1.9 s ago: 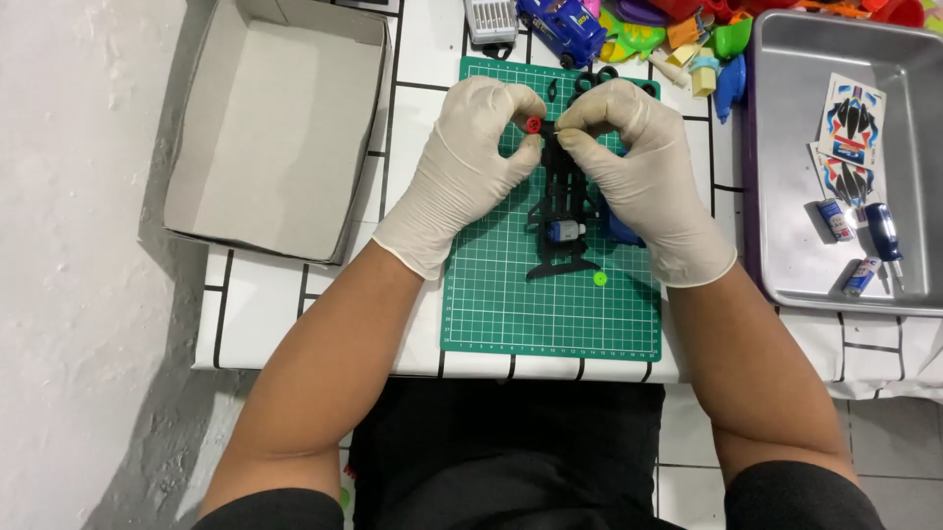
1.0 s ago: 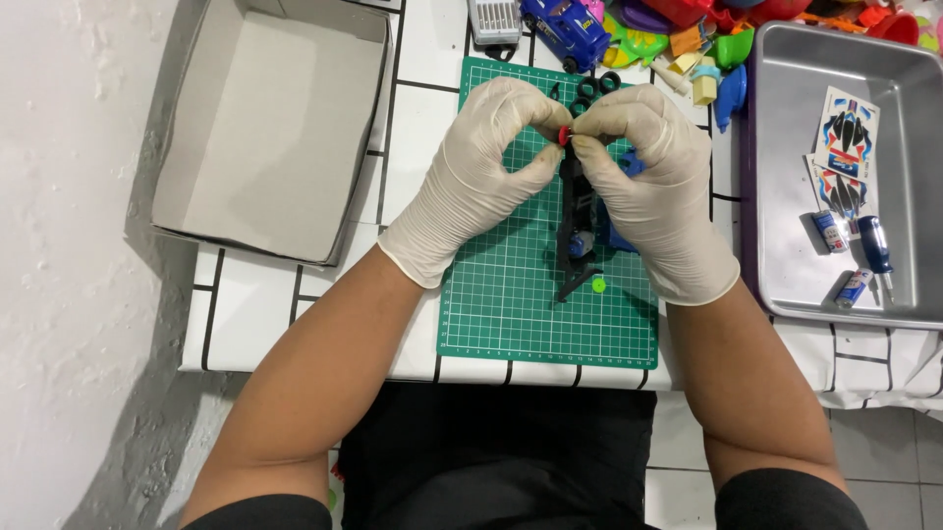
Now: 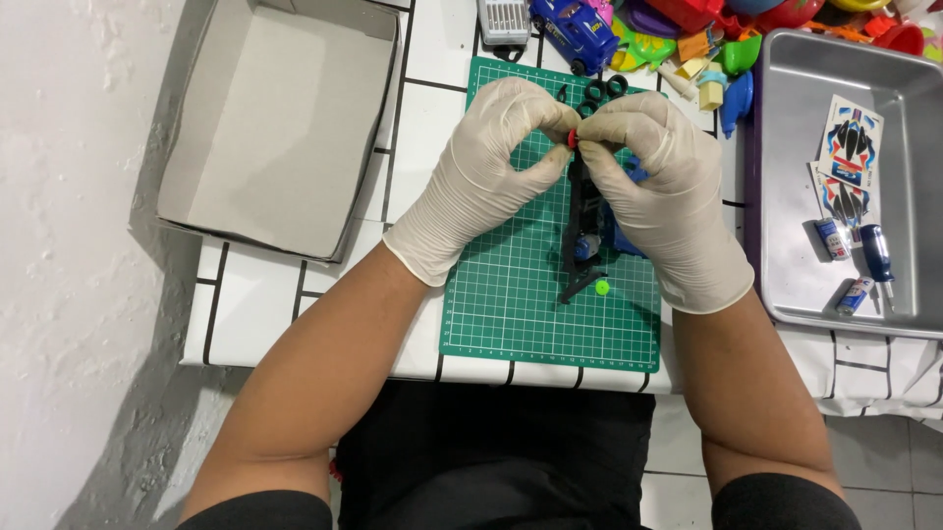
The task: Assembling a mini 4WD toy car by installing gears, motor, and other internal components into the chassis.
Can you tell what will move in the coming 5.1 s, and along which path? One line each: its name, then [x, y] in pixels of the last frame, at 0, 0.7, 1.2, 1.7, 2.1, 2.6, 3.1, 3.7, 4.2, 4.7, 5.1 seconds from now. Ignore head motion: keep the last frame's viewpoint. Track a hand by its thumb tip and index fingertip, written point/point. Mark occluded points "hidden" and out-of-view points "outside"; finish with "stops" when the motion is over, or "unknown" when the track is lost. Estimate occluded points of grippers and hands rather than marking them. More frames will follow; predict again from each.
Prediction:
black toy car chassis: [581, 221] [582, 222] [585, 221] [582, 221] [580, 202] [576, 208] [567, 211] stops
small red guide roller: [572, 140] [572, 140] [573, 138] [568, 135] [554, 126] [546, 130] [535, 138] [533, 146] stops
left hand: [563, 143]/[577, 127] [565, 140]/[576, 126] [565, 140]/[576, 122] [567, 139]/[574, 127] [557, 130]/[561, 116] [548, 141]/[550, 125] [496, 106]/[534, 64] [531, 139]/[537, 128] [533, 156]/[538, 136] [527, 148]/[543, 127] [527, 147]/[536, 125]
right hand: [584, 130]/[585, 133] [586, 137]/[585, 134] [587, 136]/[582, 135] [580, 132]/[581, 130] [599, 140]/[598, 93] [580, 178]/[569, 119] [568, 178]/[558, 130] [589, 161]/[567, 133] [630, 144]/[605, 124] [608, 154]/[598, 139] [607, 164]/[610, 145]

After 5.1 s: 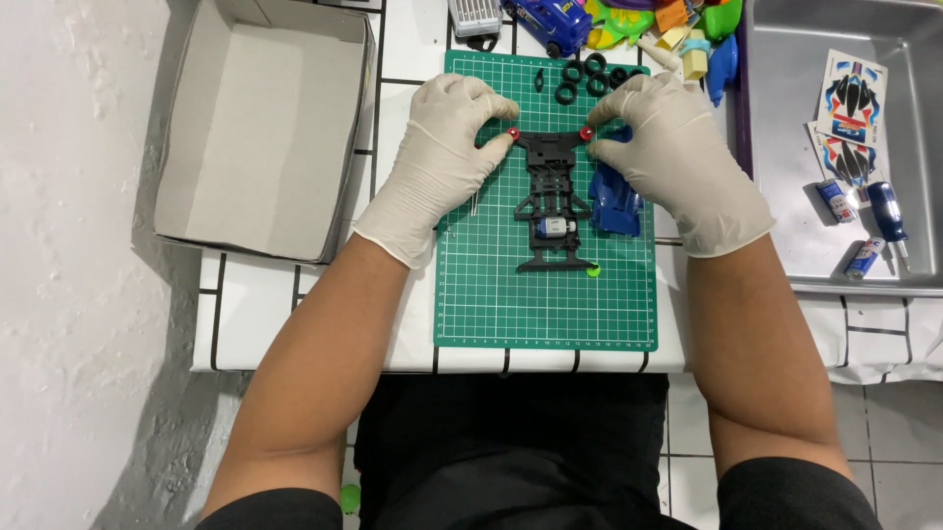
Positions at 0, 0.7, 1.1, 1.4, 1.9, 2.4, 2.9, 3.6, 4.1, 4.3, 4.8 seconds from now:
small red guide roller: hidden hidden hidden [464, 147] [465, 127] [572, 279] [580, 327] [614, 276] [575, 276] stops
left hand: [507, 135]/[514, 112] [478, 108]/[501, 102] [465, 127]/[470, 134] [458, 149]/[460, 141] [453, 127]/[465, 127] [575, 283]/[571, 249] [587, 338]/[582, 300] [553, 275]/[565, 229] [540, 270]/[554, 221] stops
right hand: [591, 145]/[593, 125] [594, 131]/[610, 118] [622, 89]/[633, 96] [614, 93]/[621, 95] [606, 94]/[605, 110] [590, 285]/[577, 266] [570, 323]/[577, 311] [609, 286]/[610, 266] [576, 277]/[572, 263] [575, 275]/[568, 261] [571, 271]/[565, 261]

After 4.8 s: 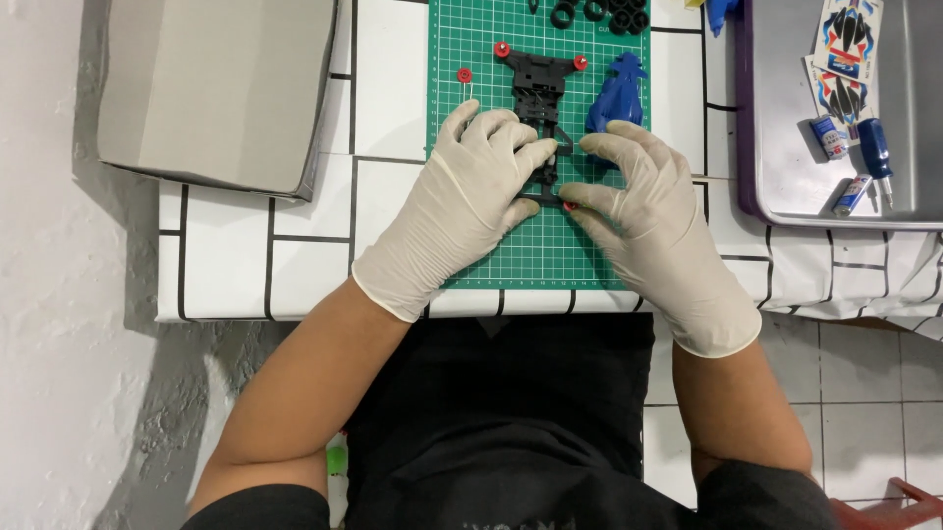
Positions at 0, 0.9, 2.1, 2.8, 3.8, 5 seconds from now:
left hand: [537, 205]/[548, 144] [536, 205]/[547, 144] [440, 169]/[446, 159] [524, 224]/[519, 205] [617, 324]/[608, 296] [605, 315]/[616, 298]
right hand: [569, 202]/[564, 189] [572, 224]/[582, 187] [636, 208]/[639, 186] [615, 253]/[623, 230] [590, 310]/[611, 317] [597, 293]/[608, 305]

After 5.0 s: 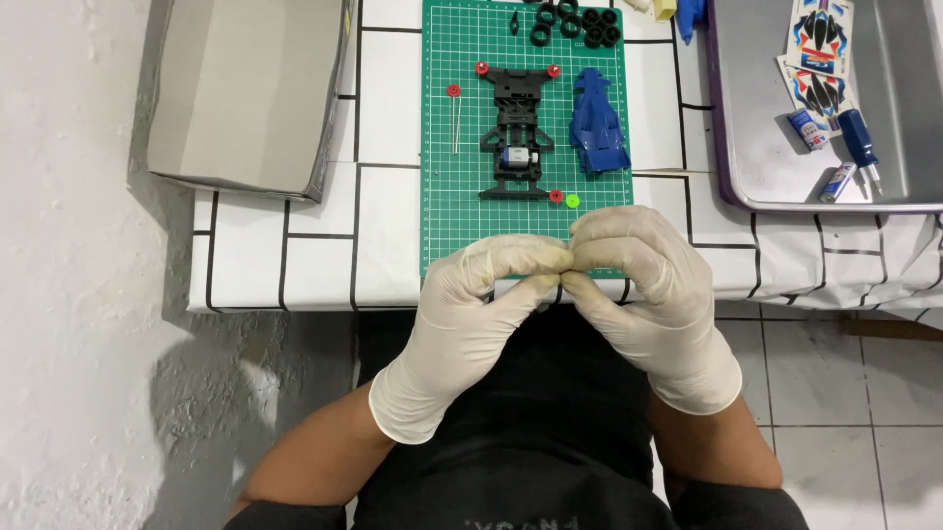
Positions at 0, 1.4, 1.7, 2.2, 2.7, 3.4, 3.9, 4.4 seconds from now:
left hand: [569, 279]/[575, 260] [575, 279]/[578, 269] [575, 284]/[578, 275] [542, 211]/[549, 162] [536, 209]/[543, 164] [541, 208]/[545, 176] stops
right hand: [561, 259]/[569, 268] [563, 281]/[580, 278] [563, 284]/[575, 279] [586, 240]/[603, 237] [562, 187]/[569, 184] [555, 178]/[555, 181] [546, 179]/[550, 181] [549, 185]/[558, 188]

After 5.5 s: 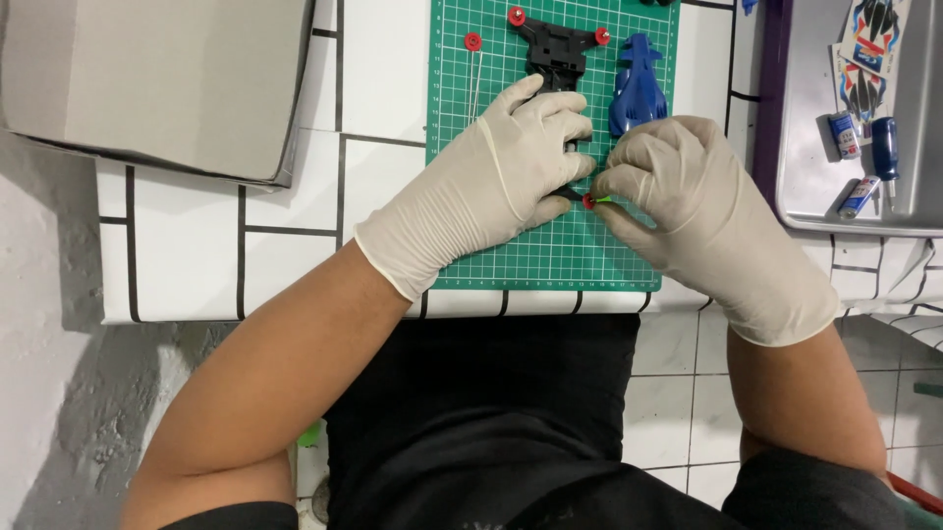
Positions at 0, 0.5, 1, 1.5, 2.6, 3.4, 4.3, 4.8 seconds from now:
small red guide roller: [471, 41] [471, 41] [471, 41] [471, 41] [504, 35] [542, 221] [513, 201] [511, 202]
left hand: [566, 208]/[578, 172] [567, 206]/[580, 171] [566, 208]/[585, 167] [567, 209]/[591, 167] [494, 39]/[508, 33] [499, 225]/[496, 191] [502, 219]/[498, 199] [501, 220]/[499, 202]
right hand: [598, 202]/[606, 193] [589, 197]/[604, 193] [593, 192]/[604, 188] [595, 194]/[608, 187] [699, 169]/[712, 159] [542, 225]/[545, 210] [514, 202]/[507, 194] [514, 199]/[507, 189]

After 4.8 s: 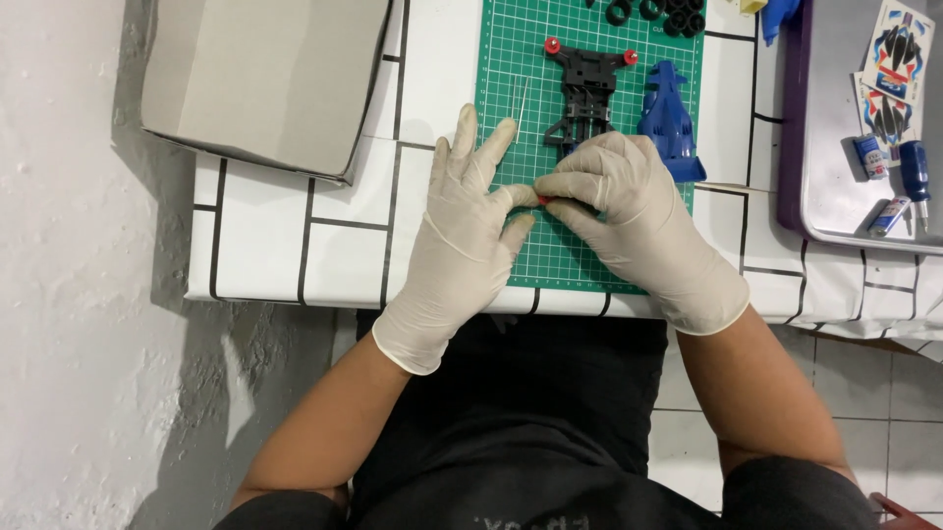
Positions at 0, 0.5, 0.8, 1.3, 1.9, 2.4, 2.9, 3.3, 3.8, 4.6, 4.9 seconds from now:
left hand: [533, 218]/[531, 201] [532, 215]/[533, 197] [530, 213]/[533, 193] [511, 193]/[515, 156] [478, 163]/[488, 151] [502, 148]/[497, 150] [514, 157]/[515, 155] [516, 158]/[521, 151] [699, 283]/[678, 266] [677, 270]/[673, 272] [680, 275]/[677, 285]
right hand: [545, 198]/[539, 188] [549, 194]/[542, 185] [548, 195]/[543, 182] [555, 198]/[567, 187] [566, 195]/[576, 174] [627, 199]/[630, 183] [701, 206]/[705, 181] [672, 234]/[704, 179] [631, 226]/[692, 164] [602, 243]/[687, 155] [604, 242]/[680, 153]

